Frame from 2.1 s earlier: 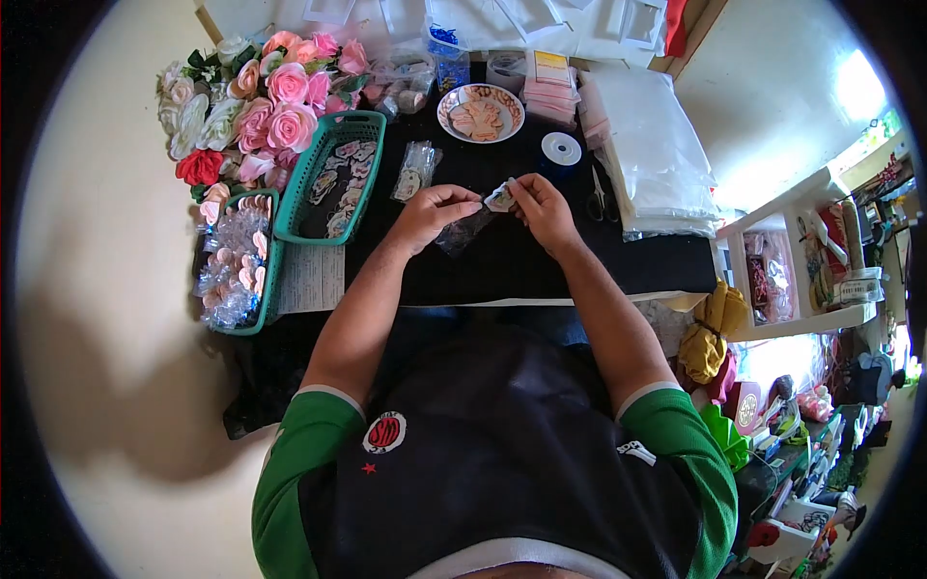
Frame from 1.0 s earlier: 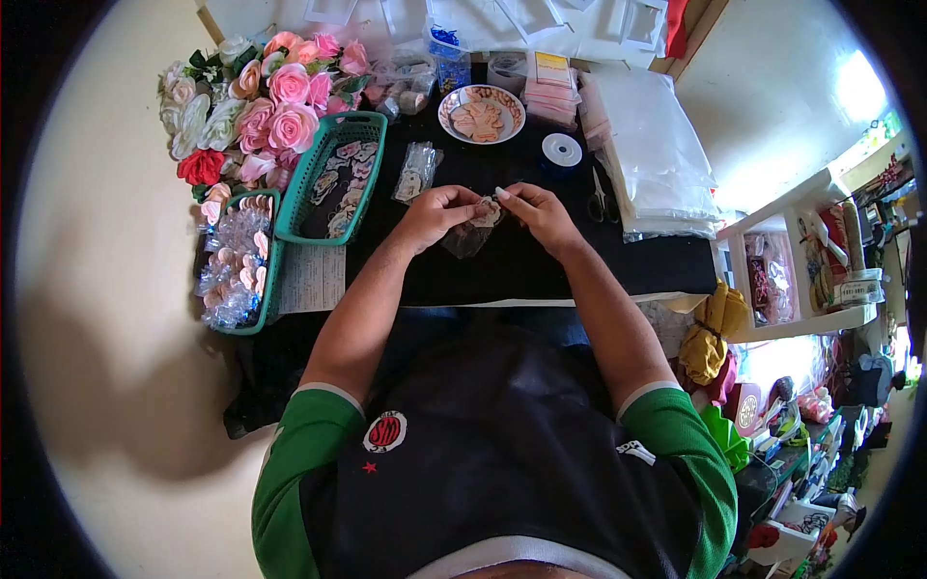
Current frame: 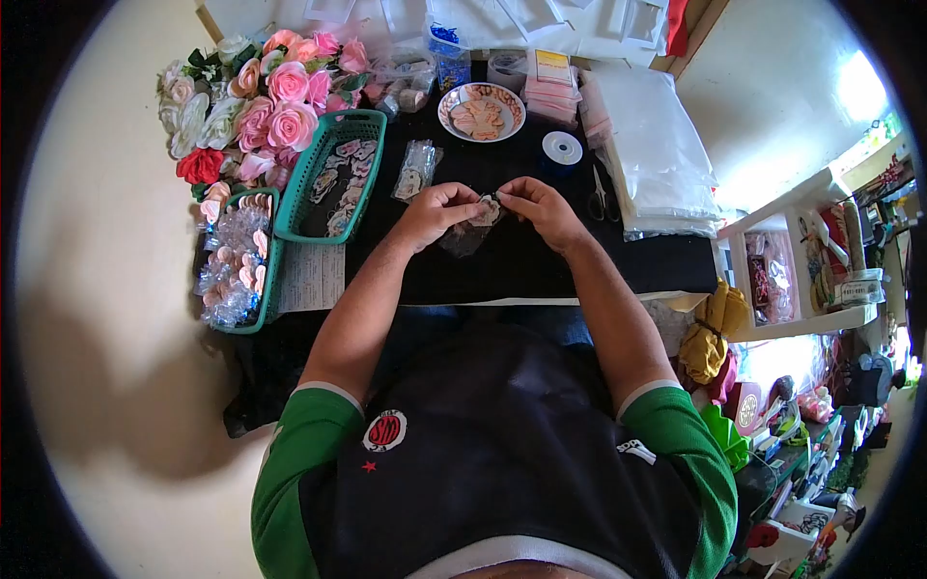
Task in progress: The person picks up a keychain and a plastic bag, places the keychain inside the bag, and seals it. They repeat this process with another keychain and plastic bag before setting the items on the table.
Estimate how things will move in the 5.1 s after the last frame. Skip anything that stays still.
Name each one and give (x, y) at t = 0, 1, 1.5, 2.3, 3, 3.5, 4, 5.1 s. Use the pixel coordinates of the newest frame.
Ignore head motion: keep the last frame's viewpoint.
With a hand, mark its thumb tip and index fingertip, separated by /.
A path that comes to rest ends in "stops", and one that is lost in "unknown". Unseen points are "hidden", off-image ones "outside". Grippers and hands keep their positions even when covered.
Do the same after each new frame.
white cartoon keychain: (487, 213) (487, 216) (483, 209) (478, 209) (487, 202) (486, 201) (484, 208) (470, 221)
right hand: (502, 195)/(499, 194) (499, 199)/(500, 197) (504, 198)/(499, 195) (493, 211)/(495, 198) (506, 199)/(505, 192) (506, 200)/(500, 190) (500, 206)/(501, 197) (481, 232)/(486, 203)

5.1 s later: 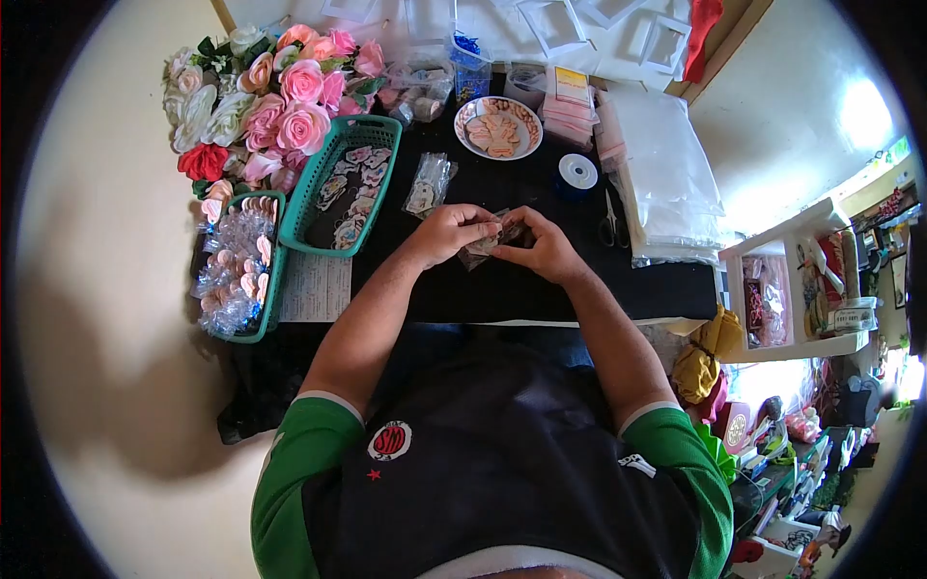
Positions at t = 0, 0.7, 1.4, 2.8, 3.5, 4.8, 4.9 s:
white cartoon keychain: (484, 242) (482, 241) (486, 236) (468, 201) stops
small clear plastic bag: (490, 240) (490, 236) (496, 232) (468, 190) (472, 196) stops
white and yellow cartoon keychain: hidden hidden hidden hidden hidden (392, 180) (433, 198)
left hand: (496, 228)/(497, 225) (486, 230)/(497, 209) (483, 232)/(496, 203) (478, 220)/(470, 215) (353, 173)/(343, 168) (375, 187)/(382, 178) (415, 200)/(428, 184)
right hand: (495, 254)/(501, 225) (500, 247)/(505, 232) (492, 261)/(503, 224) (470, 198)/(475, 175) (515, 239)/(518, 235) (518, 244)/(523, 243) (519, 242)/(524, 241)

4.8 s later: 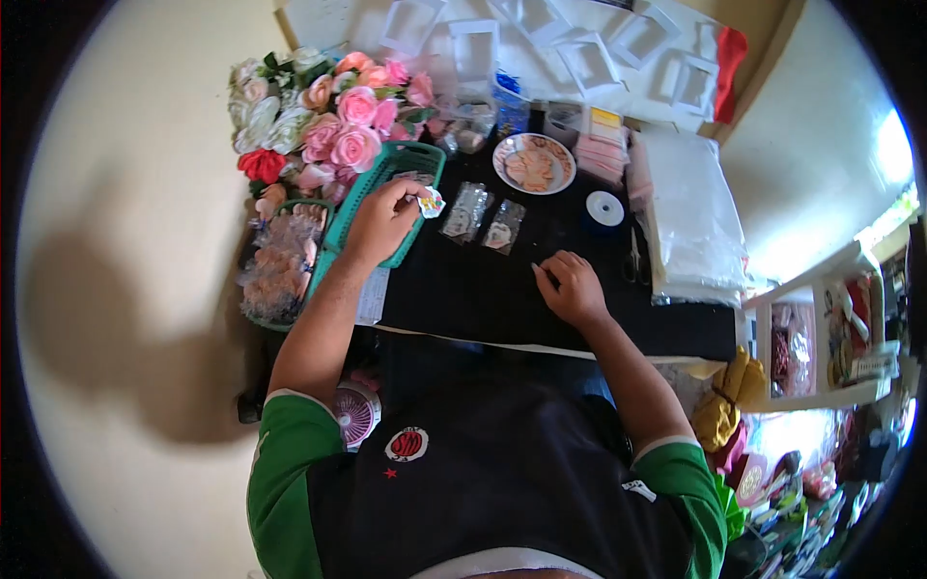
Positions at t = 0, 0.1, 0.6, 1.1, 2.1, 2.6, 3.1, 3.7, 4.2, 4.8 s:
white and yellow cartoon keychain: (430, 203) (465, 222) (529, 278) (533, 279) (531, 280) (531, 278) (527, 280) (525, 279) (530, 268) (540, 257)
small clear plastic bag: hidden hidden hidden hidden hidden (667, 287) (536, 252) (468, 240) (495, 253) (494, 262)
left hand: (415, 208)/(422, 201) (449, 222)/(462, 210) (526, 275)/(533, 256) (530, 277)/(527, 271) (529, 279)/(527, 274) (525, 281)/(525, 272) (518, 265)/(515, 256) (466, 233)/(469, 229) (477, 239)/(479, 235) (500, 248)/(501, 246)
right hand: (542, 272)/(546, 272) (542, 271)/(547, 270) (556, 261)/(561, 263) (694, 249)/(696, 251) (670, 250)/(686, 249) (670, 278)/(677, 268) (541, 262)/(535, 267) (528, 285)/(538, 261) (533, 263)/(540, 255) (546, 251)/(551, 238)

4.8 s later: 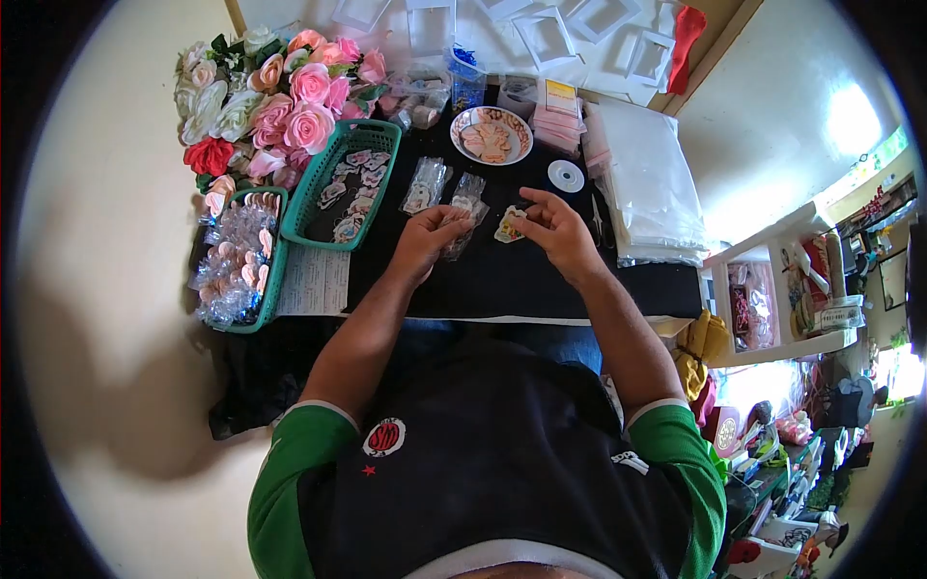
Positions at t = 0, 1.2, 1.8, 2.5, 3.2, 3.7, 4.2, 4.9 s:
white and yellow cartoon keychain: (510, 226) (487, 216) (472, 237) (477, 234) (472, 234) (469, 241) (466, 241) (469, 232)
left hand: (467, 220)/(467, 217) (475, 232)/(476, 233) (476, 232)/(475, 235) (474, 231)/(477, 227) (471, 228)/(476, 227) (469, 227)/(471, 227) (466, 226)/(472, 217) (471, 231)/(475, 214)
right hand: (516, 219)/(519, 206) (491, 213)/(495, 206) (491, 220)/(493, 219) (495, 221)/(493, 219) (493, 226)/(495, 218) (494, 239)/(490, 227) (479, 256)/(482, 228) (484, 250)/(488, 229)

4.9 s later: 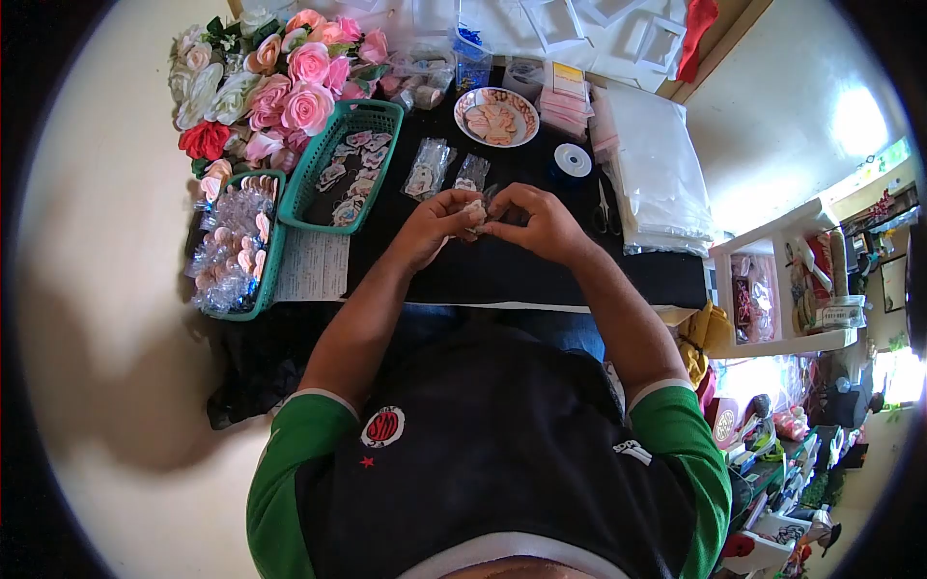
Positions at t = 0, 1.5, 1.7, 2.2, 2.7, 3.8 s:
white and yellow cartoon keychain: (474, 216) (467, 187) stops
small clear plastic bag: (475, 216) (470, 177) stops
left hand: (475, 215)/(479, 197) (477, 219)/(470, 197) (479, 223)/(472, 200) (426, 193)/(424, 183) (333, 179)/(326, 175) (478, 255)/(489, 228)
right hand: (489, 234)/(494, 213) (483, 170)/(483, 161) (484, 181)/(483, 165) (492, 210)/(493, 199) (490, 225)/(495, 220) (515, 202)/(521, 205)

